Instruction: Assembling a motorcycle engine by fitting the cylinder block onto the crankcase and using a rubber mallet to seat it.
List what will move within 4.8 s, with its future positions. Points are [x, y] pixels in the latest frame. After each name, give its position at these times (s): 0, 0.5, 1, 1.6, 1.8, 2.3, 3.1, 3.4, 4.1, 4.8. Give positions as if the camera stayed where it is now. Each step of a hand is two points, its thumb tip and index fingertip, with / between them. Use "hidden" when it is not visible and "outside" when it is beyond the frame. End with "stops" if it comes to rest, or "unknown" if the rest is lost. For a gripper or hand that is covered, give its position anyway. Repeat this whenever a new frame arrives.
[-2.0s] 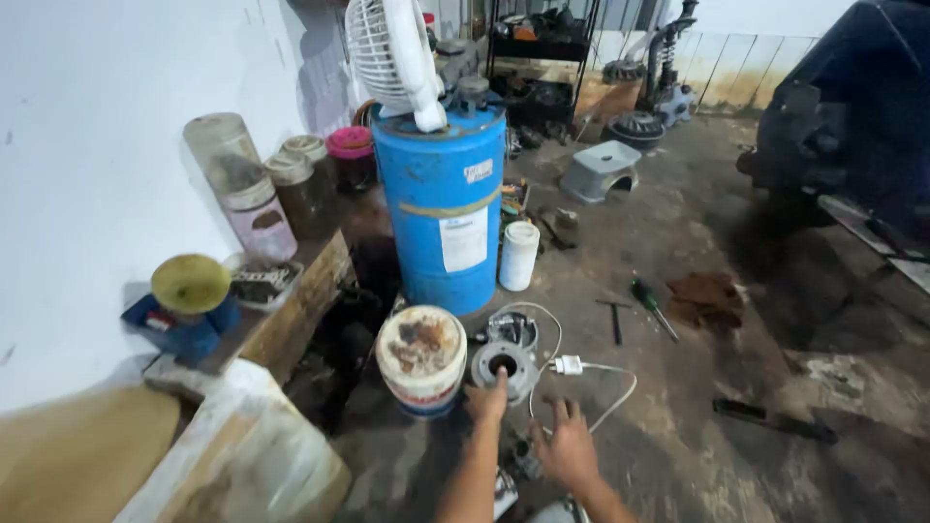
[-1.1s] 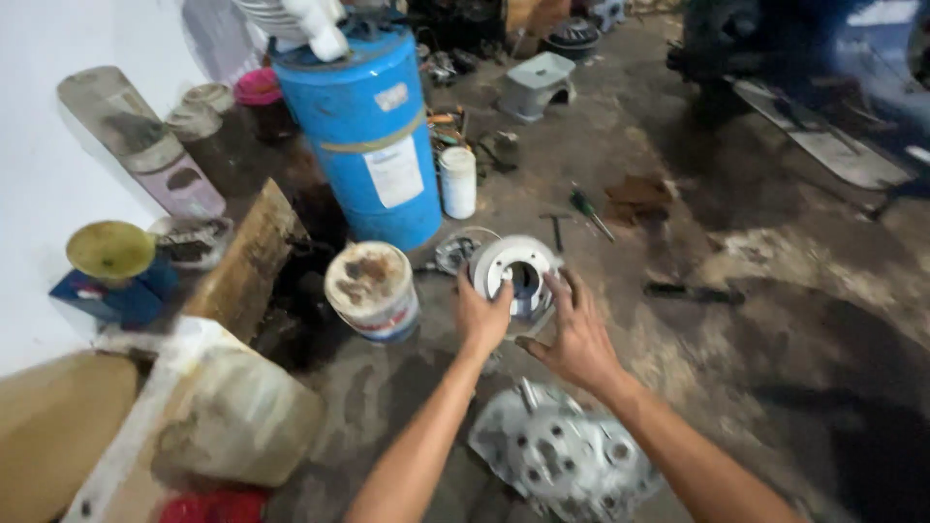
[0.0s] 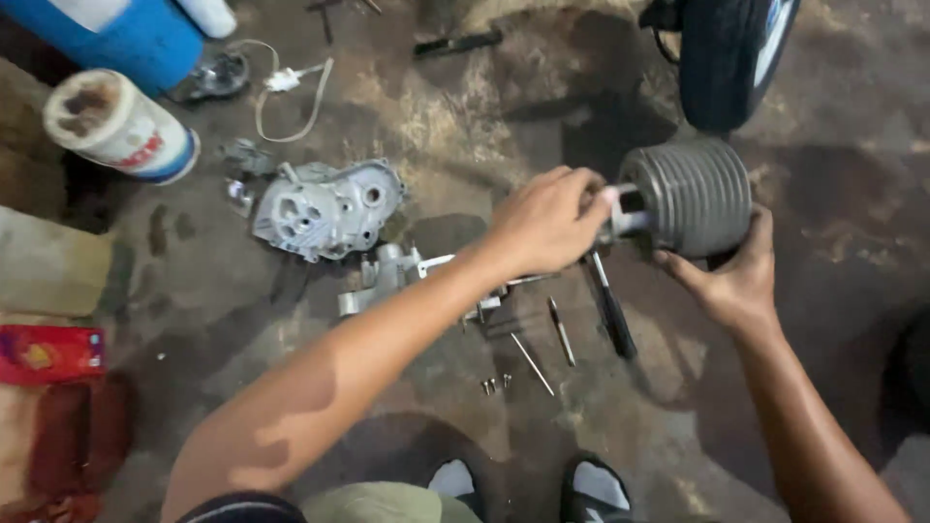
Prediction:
finned metal cylinder block: [683, 199] [654, 283] [617, 284] [601, 282] [602, 285] [601, 291] [598, 287] stops
aluminium crankcase with long arm: [429, 283] [444, 273] [443, 278] [444, 275] [444, 273] [440, 276] [441, 276] [442, 276] [446, 276] [452, 284]
left hand: [603, 201]/[593, 194] [549, 292]/[544, 273] [527, 282]/[532, 274] [510, 282]/[508, 279] [507, 280]/[522, 273] [511, 284]/[526, 278] [511, 282]/[526, 278] [511, 284]/[526, 278] [515, 283]/[519, 280] [429, 299]/[435, 257]
right hand: [649, 259]/[726, 205] [645, 315]/[677, 294] [607, 326]/[636, 290] [585, 325]/[619, 289] [575, 332]/[616, 292] [587, 337]/[620, 296] [578, 333]/[616, 288] [585, 330]/[620, 293] [574, 333]/[616, 293] [581, 330]/[622, 286]

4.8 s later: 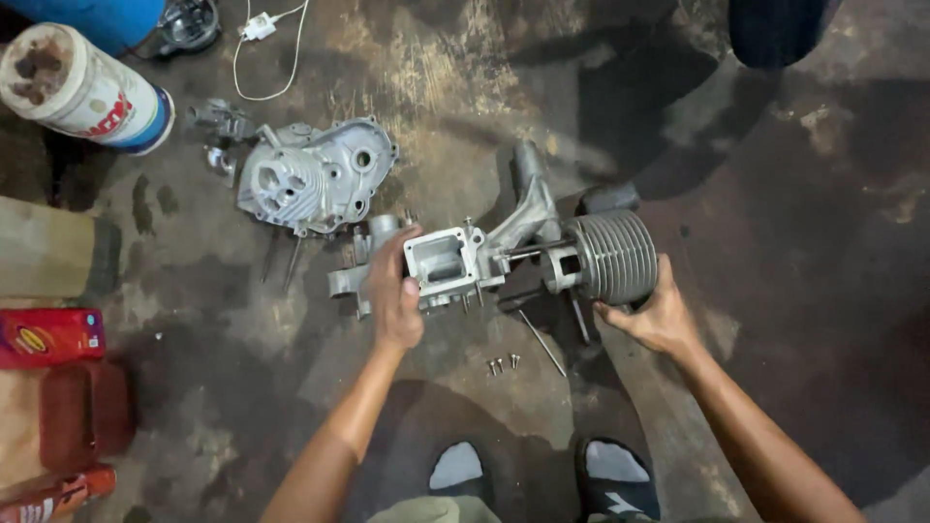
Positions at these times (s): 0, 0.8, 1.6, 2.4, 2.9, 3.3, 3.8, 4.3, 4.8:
finned metal cylinder block: [606, 257] [566, 261] [567, 261] [564, 260] [570, 262] [567, 269] [549, 267] [548, 268] [549, 275]
left hand: [410, 285]/[420, 233] [405, 283]/[422, 227] [479, 299]/[422, 225] [473, 290]/[422, 223] [473, 294]/[425, 226] [480, 306]/[439, 240] [477, 300]/[435, 234] stops
right hand: [591, 309]/[640, 259] [552, 312]/[596, 267] [607, 262]/[574, 258] [608, 256]/[567, 257] [588, 281]/[582, 257] [599, 245]/[575, 219] [575, 255]/[559, 207] [595, 232]/[564, 235] [589, 255]/[567, 256]

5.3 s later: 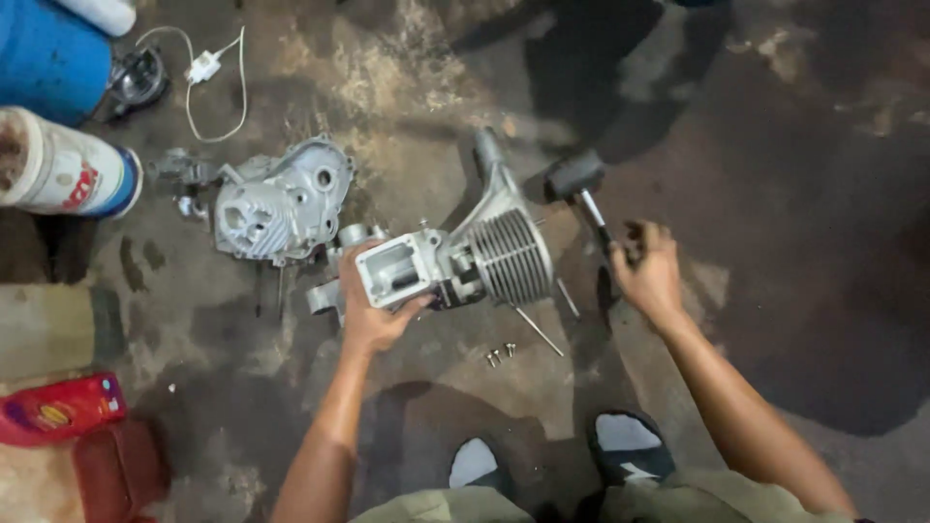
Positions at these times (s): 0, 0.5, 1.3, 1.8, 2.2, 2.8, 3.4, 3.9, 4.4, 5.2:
finned metal cylinder block: [507, 259] [510, 259] [508, 259] [503, 254] [492, 245] stops
aluminium crankcase with long arm: [411, 266] [416, 266] [411, 268] [407, 267] [395, 258] stops
black rubber mallet: [587, 203] [604, 234] [620, 253] [600, 258] [593, 251] [577, 255] [582, 255] [575, 258] [612, 237] [571, 255]
left hand: [436, 300]/[384, 249] [436, 298]/[388, 248] [434, 300]/[384, 248] [429, 295]/[382, 235] [415, 277]/[356, 226] [416, 277]/[357, 227] [422, 281]/[361, 232] [420, 282]/[356, 230] [416, 284]/[366, 234] [416, 288]/[371, 243]
right hand: [608, 252]/[634, 227] [609, 302]/[612, 294] [622, 316]/[598, 331] [615, 319]/[594, 336] [608, 315]/[588, 333] [599, 324]/[587, 344] [604, 320]/[585, 341] [590, 324]/[580, 345] [617, 302]/[596, 326] [592, 317]/[582, 345]

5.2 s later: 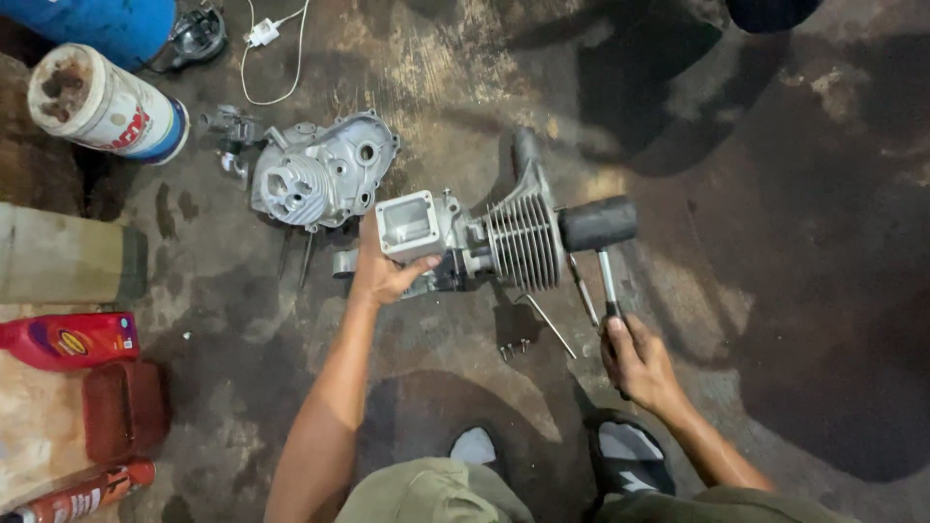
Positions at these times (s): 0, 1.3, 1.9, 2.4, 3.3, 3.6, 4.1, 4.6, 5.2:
black rubber mallet: [603, 256] [602, 253] [642, 251] [599, 258] [601, 259] [630, 252] [633, 253] [601, 257] [608, 253]
right hand: [615, 321]/[600, 347] [614, 321]/[602, 354] [625, 315]/[607, 354] [606, 327]/[596, 356] [610, 330]/[600, 360] [614, 325]/[604, 351] [633, 319]/[617, 336] [611, 329]/[605, 354] [619, 319]/[606, 348]

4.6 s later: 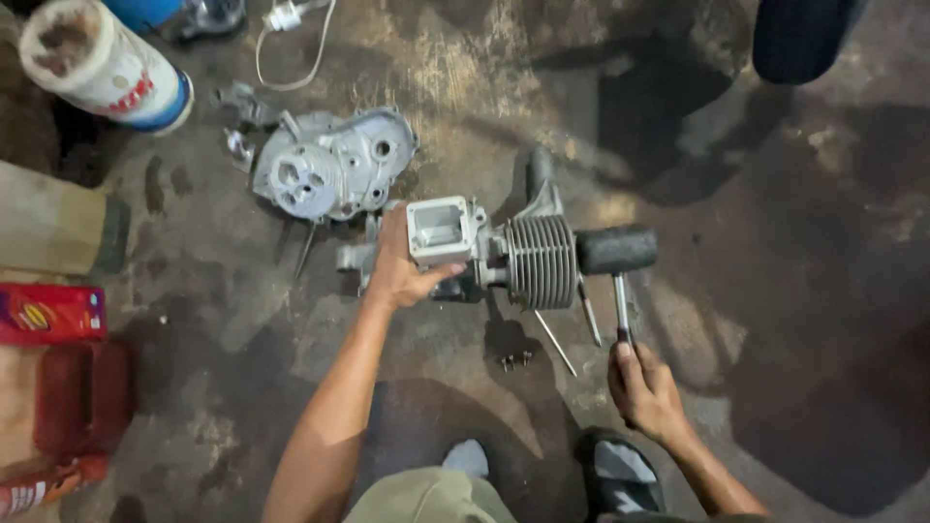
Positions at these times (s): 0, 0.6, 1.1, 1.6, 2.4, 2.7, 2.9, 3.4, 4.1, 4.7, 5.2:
aluminium crankcase with long arm: [443, 244] [447, 251] [454, 254] [463, 253] [455, 253] [451, 252] [449, 253] [451, 251] [453, 254] stops
black rubber mallet: [619, 280] [623, 277] [647, 266] [623, 284] [611, 305] [617, 298] [623, 298] [615, 306] [615, 299] [621, 294] [677, 281]
left hand: [460, 270]/[431, 207] [470, 279]/[435, 217] [485, 298]/[448, 232] [485, 294]/[451, 227] [469, 288]/[449, 229] [473, 287]/[449, 227] [475, 286]/[446, 226] [479, 288]/[448, 226] [472, 289]/[450, 226] [478, 293]/[444, 228] [486, 305]/[447, 234]
right hand: [625, 351]/[616, 375] [632, 342]/[616, 369] [655, 327]/[632, 346] [635, 351]/[615, 367] [624, 376]/[617, 395] [628, 366]/[617, 383] [628, 363]/[616, 384] [616, 374]/[609, 395] [628, 365]/[618, 387] [626, 357]/[616, 381] [630, 301]/[665, 279]

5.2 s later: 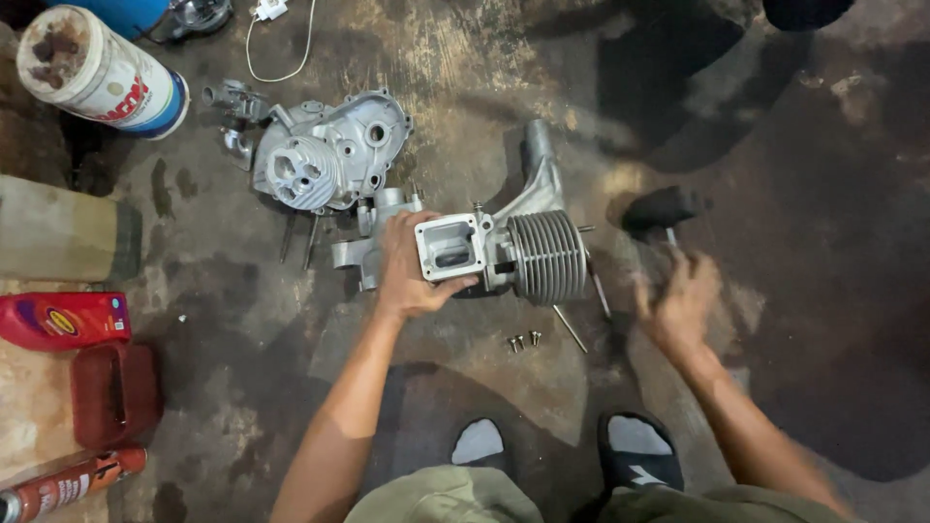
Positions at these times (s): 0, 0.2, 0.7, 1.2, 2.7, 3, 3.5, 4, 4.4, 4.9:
finned metal cylinder block: [545, 257] [547, 256] [553, 271] [556, 278] [541, 201] [538, 213] [523, 209] [514, 214] [509, 212] [504, 204]
aluminium crankcase with long arm: [450, 244] [452, 245] [458, 245] [463, 259] [435, 264] [433, 287] [429, 286] [420, 285] stops
left hand: [484, 289]/[441, 219] [484, 287]/[445, 222] [479, 328]/[454, 250] [480, 327]/[463, 275] [447, 220]/[406, 191] [433, 213]/[411, 201] [420, 210]/[414, 206] [419, 211]/[410, 208] [412, 212]/[405, 204] [398, 195]/[399, 194]
right hand: [638, 275]/[674, 250] [547, 288]/[584, 246] [566, 280]/[573, 288] [554, 305]/[569, 301] [539, 181]/[555, 187] [514, 183]/[547, 195] [494, 179]/[535, 184] [482, 176]/[522, 195] [497, 199]/[533, 148] [490, 217]/[512, 141]

